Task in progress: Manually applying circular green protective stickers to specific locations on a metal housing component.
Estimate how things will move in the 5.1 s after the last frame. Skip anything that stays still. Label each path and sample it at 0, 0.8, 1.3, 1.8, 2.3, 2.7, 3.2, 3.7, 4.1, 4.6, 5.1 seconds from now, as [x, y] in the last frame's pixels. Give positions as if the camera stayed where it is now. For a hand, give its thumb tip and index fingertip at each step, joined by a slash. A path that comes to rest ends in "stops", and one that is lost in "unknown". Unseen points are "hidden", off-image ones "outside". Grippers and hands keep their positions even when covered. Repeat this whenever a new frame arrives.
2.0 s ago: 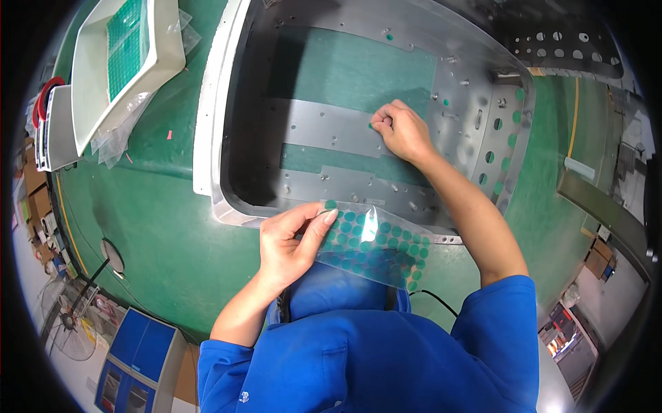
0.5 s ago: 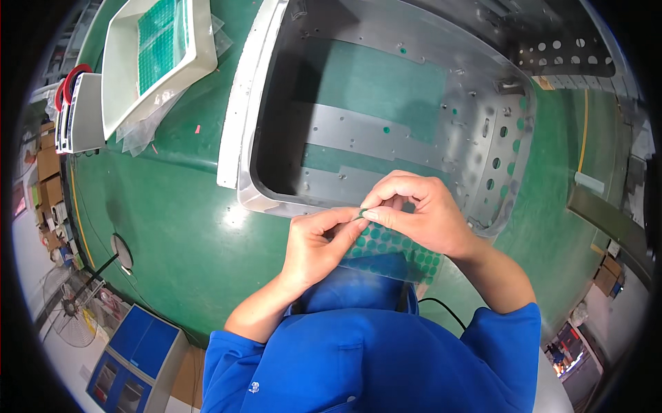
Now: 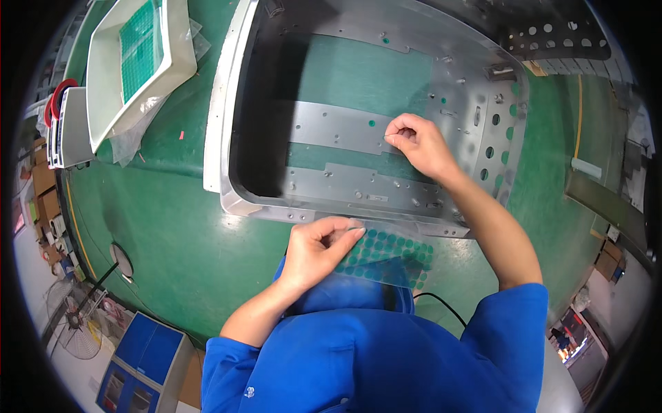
clear sheet of green dot stickers: [385, 254] [385, 257] [383, 255] [381, 254] [315, 255] [316, 274] [318, 270] [325, 263] [319, 263] [315, 270] [315, 270]
round green sticker: hidden hidden hidden hidden hidden hidden hidden [345, 234] [344, 187] [329, 173] [327, 173]
right hand: [389, 144]/[389, 142] [387, 144]/[386, 143] [385, 143]/[385, 142] [382, 138]/[386, 128] [341, 245]/[339, 234] [339, 248]/[335, 243] [352, 240]/[346, 236] [360, 238]/[356, 231] [354, 179]/[357, 180] [339, 170]/[338, 169] [338, 170]/[338, 169]

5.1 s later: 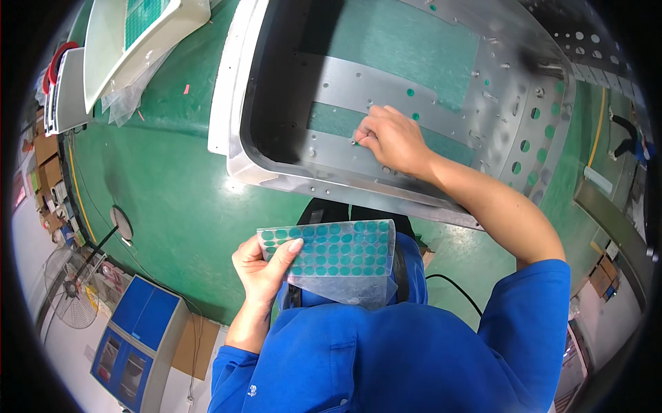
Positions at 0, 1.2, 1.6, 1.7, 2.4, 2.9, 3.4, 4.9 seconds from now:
clear sheet of green dot stickers: [334, 254] [339, 250] [321, 227] [324, 229] [263, 211] [283, 173] [265, 156] [344, 183]
round green sticker: hidden hidden hidden hidden [287, 155] [330, 104] [309, 87] hidden
left hand: [297, 241]/[291, 237] [297, 240]/[290, 235] [279, 228]/[269, 220] [285, 227]/[272, 218] [196, 204]/[179, 206] [227, 154]/[217, 154] [208, 139]/[201, 139] [309, 185]/[292, 177]
right hand: [365, 140]/[365, 138] [364, 135]/[363, 120] [372, 204]/[360, 180] [373, 208]/[363, 194] [305, 153]/[299, 140] [346, 108]/[344, 100] [331, 98]/[324, 87] [322, 21]/[319, 19]

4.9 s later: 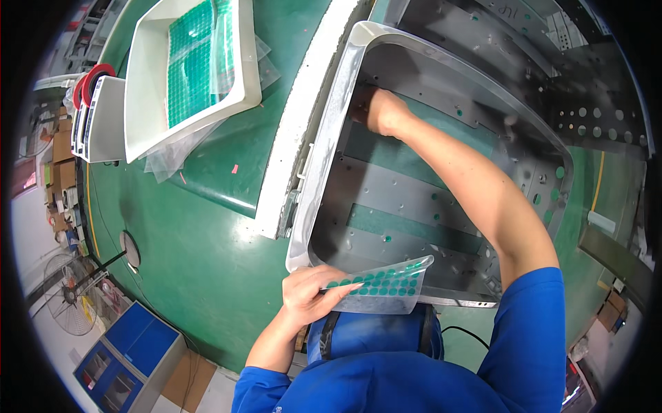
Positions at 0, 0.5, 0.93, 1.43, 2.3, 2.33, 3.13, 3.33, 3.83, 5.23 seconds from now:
clear sheet of green dot stickers: [383, 285] [381, 287] [380, 286] [380, 284] [276, 267] [272, 266] [245, 72] [327, 35] [506, 240] [460, 207]
gray metal housing: [424, 181] [424, 181] [424, 181] [424, 181] [444, 180] [448, 185] [480, 146] [456, 189] [447, 193] [447, 193]
left hand: [355, 284]/[343, 279] [355, 284]/[343, 278] [355, 284]/[343, 278] [356, 283]/[344, 277] [243, 268]/[240, 261] [236, 269]/[233, 261] [225, 66]/[263, 48] [293, 53]/[313, 56] [483, 235]/[478, 221] [432, 178]/[426, 173]
right hand: [360, 115]/[356, 111] [365, 114]/[357, 110] [357, 115]/[360, 111] [363, 111]/[365, 106] [420, 292]/[433, 281] [423, 300]/[436, 290] [578, 210]/[563, 192] [562, 209]/[540, 199] [555, 263]/[586, 219] [479, 115]/[477, 114]

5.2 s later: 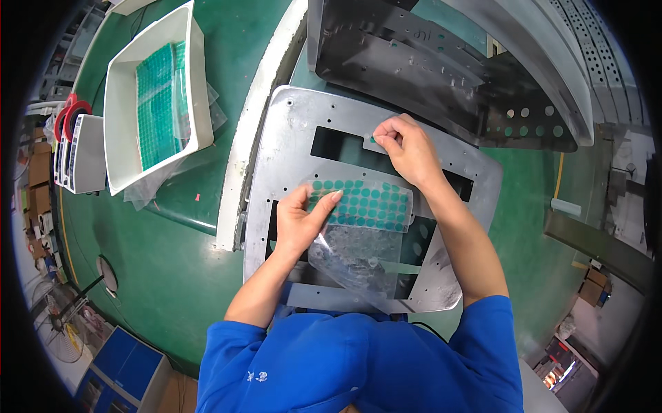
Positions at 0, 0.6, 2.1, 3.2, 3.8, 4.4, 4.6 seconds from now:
clear sheet of green dot stickers: [362, 217] [363, 217] [360, 257] [362, 254] [362, 256] [348, 270] [344, 261]
round green sticker: hidden hidden [389, 233] [402, 188] [400, 188] [407, 192] [407, 192]
round green sticker: hidden hidden hidden hidden hidden [383, 251] [385, 232]
left hand: [336, 197]/[333, 193] [336, 195]/[334, 194] [337, 239]/[333, 238] [343, 234]/[338, 236] [341, 236]/[335, 238] [328, 250]/[324, 250] [324, 240]/[320, 241]
right hand: [381, 139]/[381, 138] [379, 137]/[380, 137] [393, 240]/[391, 232] [410, 187]/[410, 187] [409, 187]/[415, 182] [388, 254]/[389, 249] [396, 234]/[396, 231]

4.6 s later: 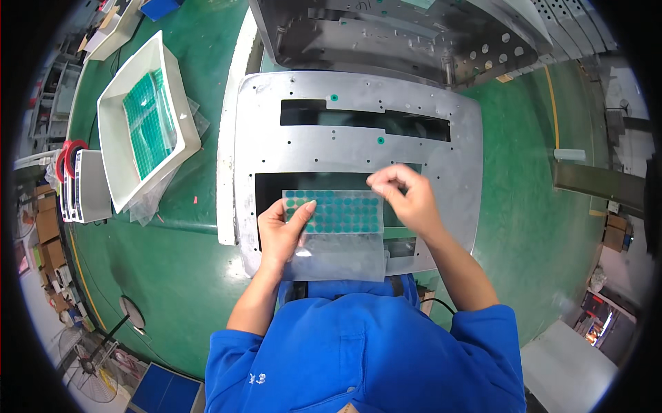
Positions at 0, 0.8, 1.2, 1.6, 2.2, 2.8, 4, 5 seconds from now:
clear sheet of green dot stickers: [335, 222] [333, 222] [331, 227] [348, 292] [399, 289] [394, 291] [369, 313] [368, 308]
round green sticker: [368, 184] [368, 160] stops
round green sticker: hidden hidden hidden [349, 261] [423, 240] [427, 199] [435, 210] [435, 210]
round green sticker: hidden hidden hidden hidden hidden hidden [368, 289] [363, 245]
left hand: [309, 203]/[308, 207] [308, 203]/[306, 206] [303, 209]/[302, 212] [324, 272]/[325, 266] [387, 270]/[384, 270] [378, 271]/[375, 270] [358, 293]/[357, 289] [348, 296]/[346, 291]
right hand: [380, 184]/[380, 182] [375, 159]/[376, 160] [373, 160]/[380, 157] [362, 268]/[358, 259] [430, 245]/[431, 245] [436, 203]/[434, 203] [376, 290]/[377, 287] [370, 243]/[371, 241]

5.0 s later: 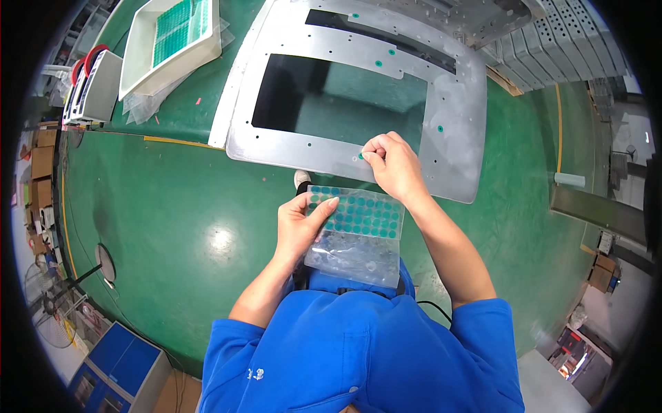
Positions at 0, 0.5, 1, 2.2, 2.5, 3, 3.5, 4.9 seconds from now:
clear sheet of green dot stickers: [357, 225] [358, 225] [326, 218] [270, 153] [269, 154] [270, 153] [272, 151] outside
gray metal housing: [360, 91] [360, 91] [360, 91] [360, 91] [360, 91] [360, 91] [360, 91] [398, 14]
left hand: [336, 202]/[334, 201] [336, 203]/[334, 201] [300, 198]/[299, 194] [246, 136]/[250, 141] [247, 136]/[251, 140] [249, 138]/[252, 140] [249, 136]/[252, 140] outside
right hand: [368, 154]/[370, 153] [366, 154]/[370, 152] [317, 178]/[316, 169] [274, 90]/[275, 90] [276, 93]/[278, 91] [274, 90]/[276, 90] [267, 85]/[275, 77] [534, 93]/[521, 86]

